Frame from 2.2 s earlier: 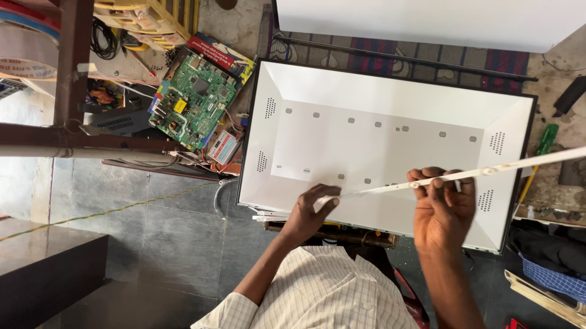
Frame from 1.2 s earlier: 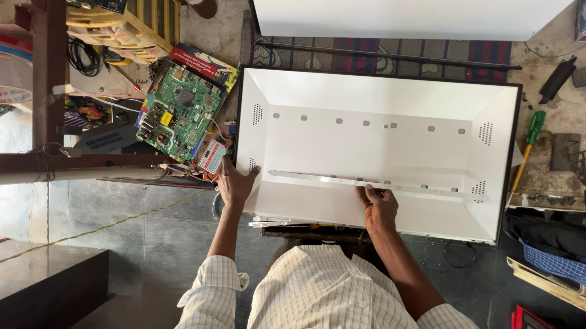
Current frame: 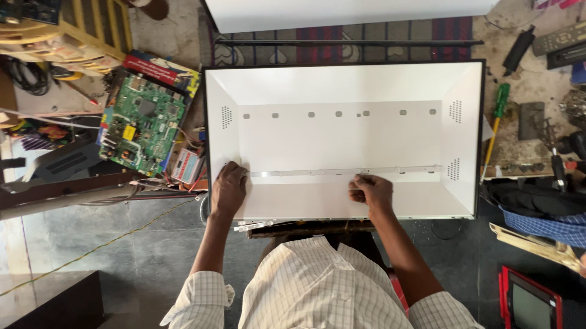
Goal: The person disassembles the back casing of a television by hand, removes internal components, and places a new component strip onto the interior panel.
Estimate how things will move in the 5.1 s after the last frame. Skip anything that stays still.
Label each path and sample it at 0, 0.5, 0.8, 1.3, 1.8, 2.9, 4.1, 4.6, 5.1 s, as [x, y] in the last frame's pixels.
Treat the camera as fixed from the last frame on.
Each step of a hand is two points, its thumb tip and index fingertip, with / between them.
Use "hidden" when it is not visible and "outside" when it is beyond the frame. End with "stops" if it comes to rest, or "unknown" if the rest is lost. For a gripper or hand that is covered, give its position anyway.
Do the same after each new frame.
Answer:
white LED backlight strip: [341, 171] [330, 170] [331, 169] [328, 170] stops
TV casing with white interior panel: [342, 143] [342, 143] [342, 143] [342, 143] [342, 143] [337, 142] [333, 140] [328, 143] [324, 142]
left hand: [243, 177]/[244, 171] [240, 174]/[241, 169] [240, 173]/[241, 168] [239, 173]/[240, 166] [265, 189]/[259, 173] [218, 193]/[185, 184] [217, 206]/[216, 205] [208, 204]/[212, 202] [207, 205]/[208, 203]
right hand: [356, 178]/[355, 179] [436, 177]/[434, 173] [430, 178]/[429, 167] [431, 177]/[431, 171] [412, 186]/[420, 173] [455, 205]/[457, 210] [451, 211]/[461, 205] [457, 204]/[459, 205] [452, 198]/[457, 207]

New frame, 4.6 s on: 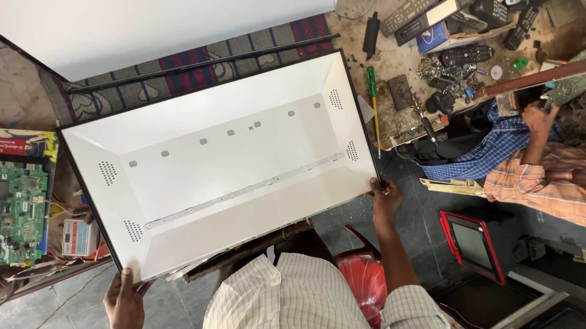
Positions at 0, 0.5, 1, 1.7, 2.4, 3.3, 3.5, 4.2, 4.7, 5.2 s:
white LED backlight strip: [251, 188] [251, 188] [251, 188] [251, 188] [251, 188] [251, 188] [241, 192] [234, 150] [227, 137] [225, 137]
TV casing with white interior panel: [233, 164] [229, 165] [231, 167] [228, 166] [223, 165] [217, 164] stops
left hand: [131, 271]/[137, 266] [129, 272]/[132, 269] [133, 279]/[139, 275] [130, 275]/[134, 274] [108, 257]/[107, 255] [143, 232]/[136, 220] [154, 233]/[149, 220] [127, 188]/[133, 184] [127, 171]/[130, 165] [128, 175]/[129, 164]
right hand: [372, 178]/[375, 178] [366, 175]/[374, 180] [364, 174]/[372, 183] [367, 176]/[368, 179] [349, 128]/[354, 131] [327, 163]/[323, 153] [323, 166]/[319, 158] [316, 119]/[314, 115] [309, 110]/[303, 103] [312, 109]/[305, 95]

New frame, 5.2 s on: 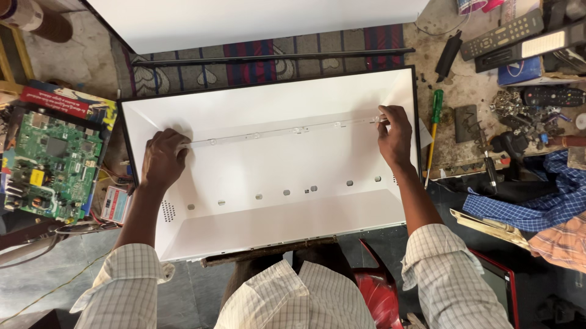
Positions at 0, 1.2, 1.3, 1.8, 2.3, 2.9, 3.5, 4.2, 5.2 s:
left hand: [185, 152]/[188, 142] [211, 164]/[188, 149] [212, 164]/[190, 149] [219, 164]/[195, 149] [216, 162]/[195, 148] [168, 160]/[122, 151] [151, 159]/[142, 164] [196, 164]/[182, 148] [205, 162]/[183, 149]
right hand: [379, 124]/[377, 109] [349, 139]/[366, 123] [350, 139]/[365, 122] [354, 139]/[366, 123] [355, 138]/[368, 121] [356, 138]/[368, 121] [357, 139]/[369, 122] stops

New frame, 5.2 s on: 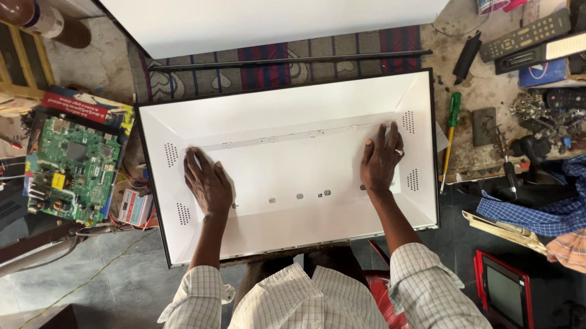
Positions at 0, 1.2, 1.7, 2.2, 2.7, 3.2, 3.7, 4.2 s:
left hand: [218, 163]/[196, 150] [235, 157]/[217, 140] [284, 164]/[272, 141] [286, 164]/[273, 141] stops
right hand: [369, 141]/[383, 125] [369, 142]/[382, 126] [328, 151]/[337, 129] stops

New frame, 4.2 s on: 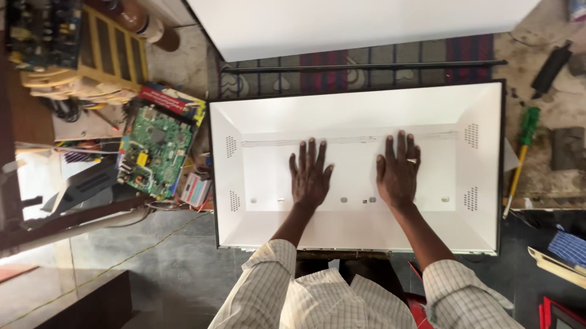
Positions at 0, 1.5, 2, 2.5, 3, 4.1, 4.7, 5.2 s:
white LED backlight strip: [346, 140] [348, 143] [348, 143] [348, 143] [348, 143] [348, 143] [353, 144] [349, 162]
white LED backlight strip: hidden hidden [304, 280] [304, 280] [304, 280] [318, 277] [323, 279] [314, 323]
wooden drawer: [330, 256] [330, 256] [319, 262] [321, 264] [323, 261] [316, 270] stops
left hand: [332, 166]/[322, 141] [262, 275]/[267, 269] [270, 256]/[269, 252] [265, 250]/[264, 246] [252, 258]/[247, 258] [212, 274]/[213, 271] [281, 163]/[282, 154] [269, 187]/[274, 186]
right hand: [378, 157]/[389, 137] [346, 285]/[341, 273] [345, 251]/[345, 241] [351, 247]/[352, 235] [351, 242]/[356, 230] [348, 258]/[340, 249] [356, 263]/[344, 249] [353, 290]/[347, 280]

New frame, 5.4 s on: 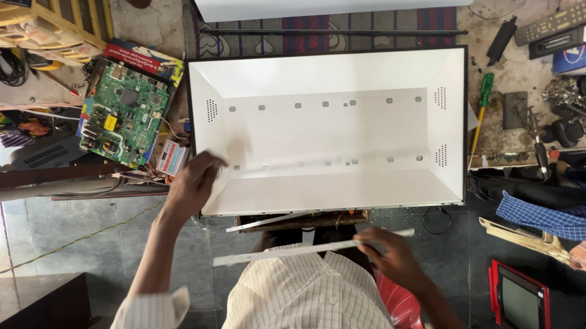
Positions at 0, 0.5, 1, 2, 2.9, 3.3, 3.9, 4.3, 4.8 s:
white LED backlight strip: [316, 164] [306, 242] [301, 223] hidden hidden hidden hidden hidden hidden
white LED backlight strip: [316, 248] [497, 187] [379, 121] [325, 95] [316, 92] [320, 85] [335, 80] [339, 77] [344, 78]
left hand: [214, 170]/[222, 166] [234, 251]/[233, 251] [266, 218]/[262, 213] [263, 167]/[267, 162] [239, 117]/[242, 120] [239, 116]/[240, 118] [227, 109]/[226, 110] [226, 106]/[227, 111] [225, 102]/[225, 105]
right hand: [363, 248]/[358, 239] [469, 231]/[468, 213] [364, 159]/[369, 158] [313, 118]/[315, 122] [365, 119]/[367, 119] [415, 107]/[418, 110] [420, 106]/[433, 103] [421, 105]/[433, 102] [422, 109]/[425, 101]

